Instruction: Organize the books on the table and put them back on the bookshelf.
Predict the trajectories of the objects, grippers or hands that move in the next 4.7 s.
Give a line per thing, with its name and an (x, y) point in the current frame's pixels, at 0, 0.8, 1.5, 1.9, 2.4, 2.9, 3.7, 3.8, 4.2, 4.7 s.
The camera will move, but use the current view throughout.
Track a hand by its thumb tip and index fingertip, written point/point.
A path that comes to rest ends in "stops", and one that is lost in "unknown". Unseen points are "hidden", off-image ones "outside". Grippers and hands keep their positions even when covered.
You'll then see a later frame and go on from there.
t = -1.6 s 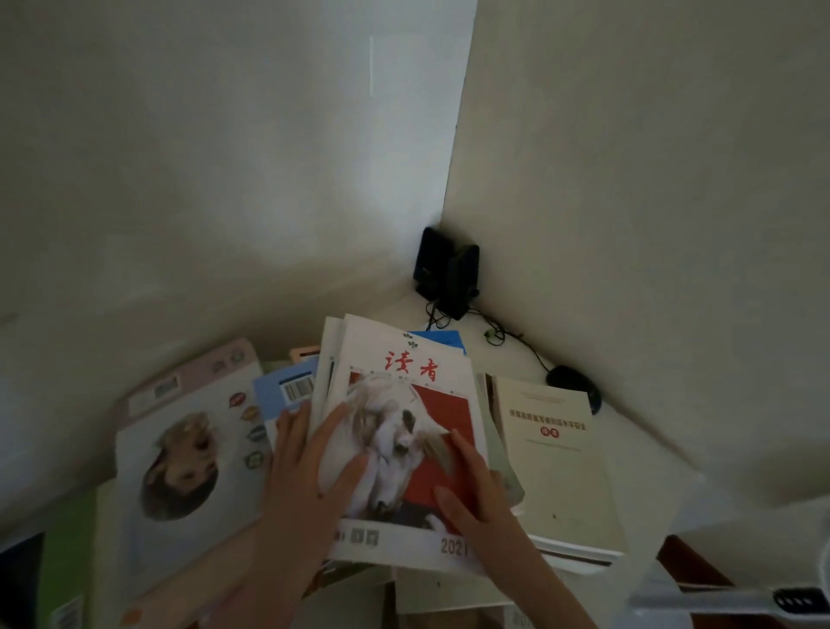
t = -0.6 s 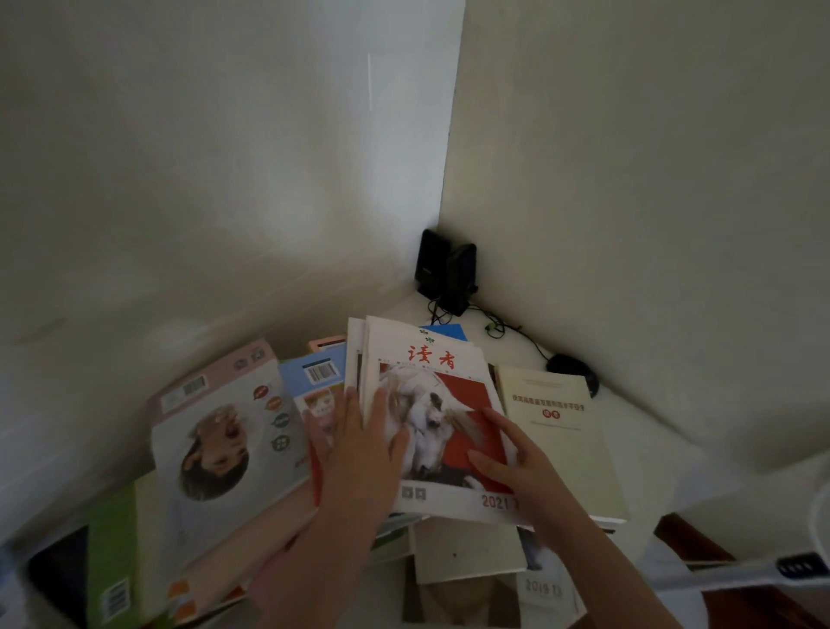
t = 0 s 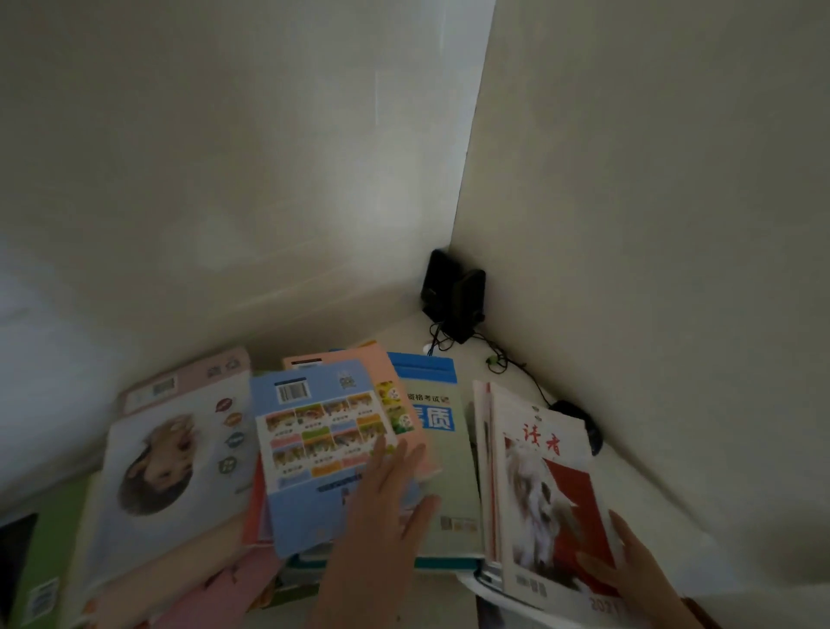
stack of red and white Duzhe magazines: (547, 499) (537, 502) (529, 482) stops
stack of small children's books with purple encyclopedia front and blue back: (324, 447) (347, 435) (360, 438) (386, 462) (425, 473) (403, 363) (399, 379) (388, 377) (367, 435) (375, 437)
left hand: (457, 507)/(450, 452) (371, 492)/(351, 424) (395, 525)/(370, 415) (347, 456)/(316, 407) (359, 461)/(358, 423) (375, 392)/(363, 363) (369, 413)/(352, 374) (363, 395)/(356, 372) (325, 404)/(304, 383) (358, 409)/(319, 378)
right hand: (563, 569)/(596, 516) (566, 541)/(615, 498) (400, 368)/(398, 373) (395, 435)/(423, 400) (436, 452)/(438, 443) (437, 355)/(437, 326) (407, 416)/(412, 376) (407, 397)/(410, 368) (381, 437)/(384, 429) (390, 448)/(406, 412)

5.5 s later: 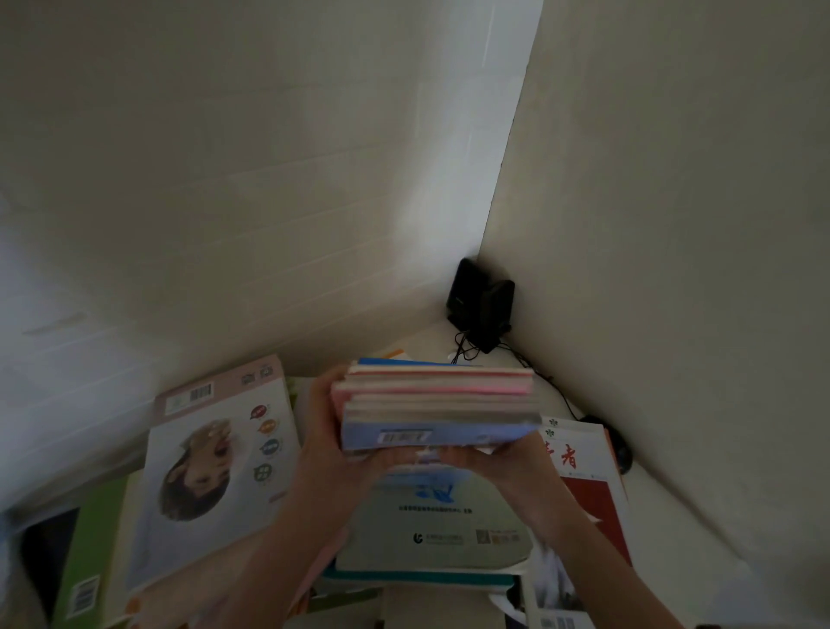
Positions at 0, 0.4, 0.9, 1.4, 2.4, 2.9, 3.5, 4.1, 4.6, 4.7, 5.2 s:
stack of small children's books with purple encyclopedia front and blue back: (438, 412) (461, 454) (429, 387) (451, 403) (401, 460) (406, 468) (355, 472) outside outside outside outside
left hand: (424, 445)/(369, 380) (419, 444)/(421, 421) (419, 403)/(412, 368) (441, 421)/(394, 367) (378, 414)/(358, 402) (380, 428)/(363, 410) (310, 443)/(279, 420) outside outside outside outside
right hand: (444, 458)/(441, 419) (498, 387)/(460, 432) (462, 430)/(459, 362) (443, 434)/(452, 389) (400, 444)/(409, 412) (410, 456)/(407, 443) (371, 459)/(399, 374) outside outside/(8, 570) outside/(26, 560) outside

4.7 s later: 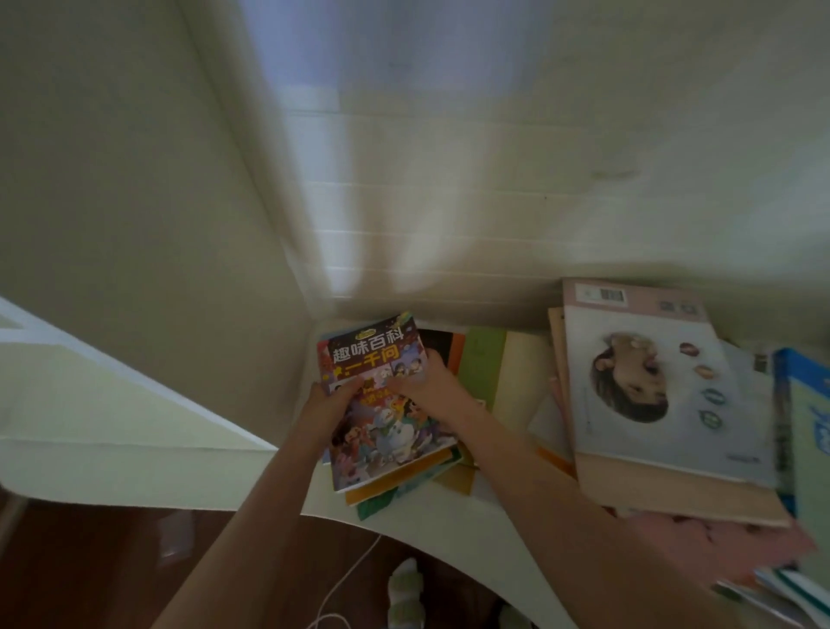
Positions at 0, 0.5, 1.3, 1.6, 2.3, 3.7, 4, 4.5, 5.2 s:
stack of small children's books with purple encyclopedia front and blue back: (384, 399) (382, 410) (329, 390) (327, 390) (301, 370) (329, 387) (331, 390) (307, 463) hidden
stack of small books with light blue idiom cover: (399, 486) (417, 503) (341, 327) (340, 326) (287, 343) (314, 365) (314, 365) (234, 204) hidden
left hand: (364, 377)/(360, 379) (363, 389)/(361, 404) (331, 423)/(306, 377) (341, 420)/(312, 386) (349, 408)/(241, 385) (355, 434)/(312, 415) (347, 435)/(285, 402) (371, 458)/(253, 369) unknown
right hand: (379, 376)/(420, 351) (374, 398)/(394, 380) (372, 409)/(393, 326) (374, 408)/(408, 311) (354, 377)/(337, 290) (376, 401)/(353, 362) (371, 401)/(358, 348) (429, 376)/(433, 228) unknown

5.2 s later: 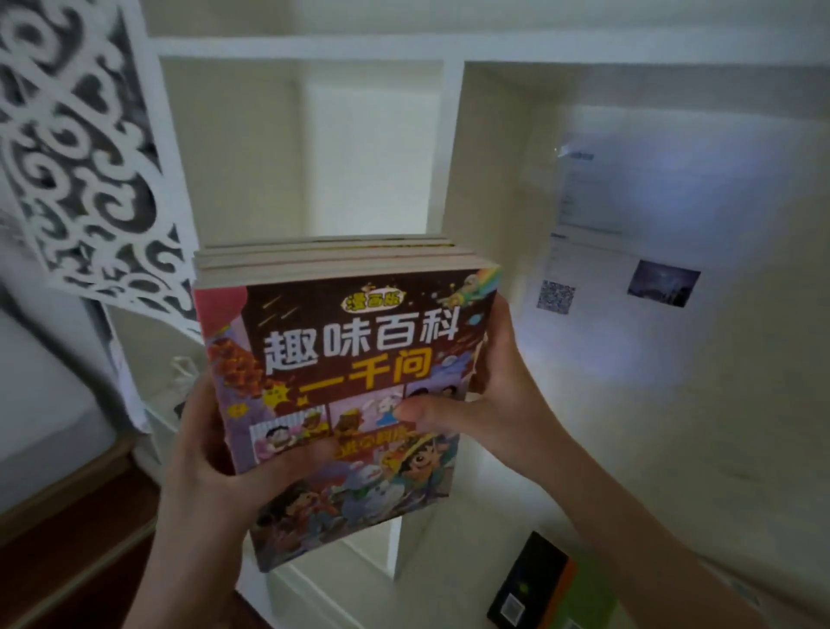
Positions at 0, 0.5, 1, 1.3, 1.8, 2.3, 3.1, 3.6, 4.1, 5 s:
stack of small children's books with purple encyclopedia front and blue back: (357, 396) (285, 268) (284, 239) (281, 227) (289, 229) (292, 229) (322, 243) hidden hidden hidden
stack of small books with light blue idiom cover: (324, 246) (213, 236) (230, 217) (226, 205) (231, 207) (232, 200) (276, 242) hidden hidden hidden
peach salad recipe book: (664, 585) (664, 585) (664, 585) (664, 585) (664, 585) (664, 585) (664, 585) (664, 585) outside outside
left hand: (349, 475)/(286, 363) (290, 297)/(230, 260) (297, 259)/(229, 235) (295, 259)/(221, 235) (290, 266)/(239, 227) (300, 265)/(246, 228) (473, 475)/(502, 468) outside outside (736, 615)/outside
right hand: (410, 413)/(443, 298) (295, 274)/(325, 249) (264, 318)/(328, 267) (278, 297)/(319, 262) (288, 299)/(309, 288) (285, 309)/(318, 260) (449, 507)/(458, 454) outside outside outside

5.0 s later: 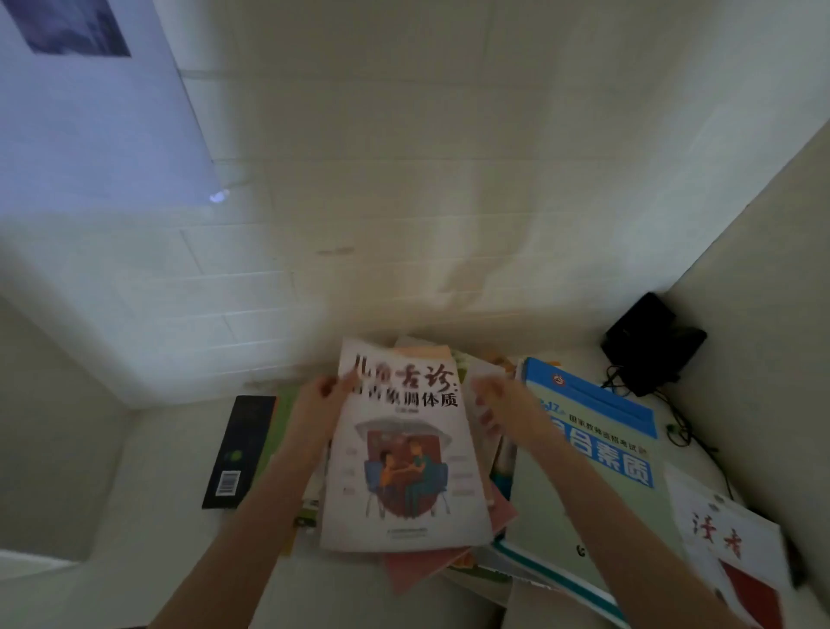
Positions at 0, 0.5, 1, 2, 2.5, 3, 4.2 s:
white children's tongue diagnosis book: (402, 447) (361, 455) (368, 482) (343, 396) (333, 388) (325, 565) (342, 562)
peach salad recipe book: (434, 353) (448, 417) (395, 398) (408, 471) (390, 461) (340, 449) (311, 375)
pink idiom stories book: (434, 560) (434, 560) (434, 560) (434, 560) (434, 560) (434, 560) (353, 448)
left hand: (361, 375)/(362, 387) (311, 425)/(300, 396) (284, 394)/(332, 398) (311, 385)/(345, 402) (359, 415)/(335, 395) (295, 426)/(289, 411) (312, 422)/(307, 408)
right hand: (471, 389)/(466, 400) (440, 402)/(461, 395) (403, 450)/(401, 405) (402, 375)/(377, 360) (412, 384)/(428, 359) (449, 407)/(467, 396) (388, 444)/(406, 388)

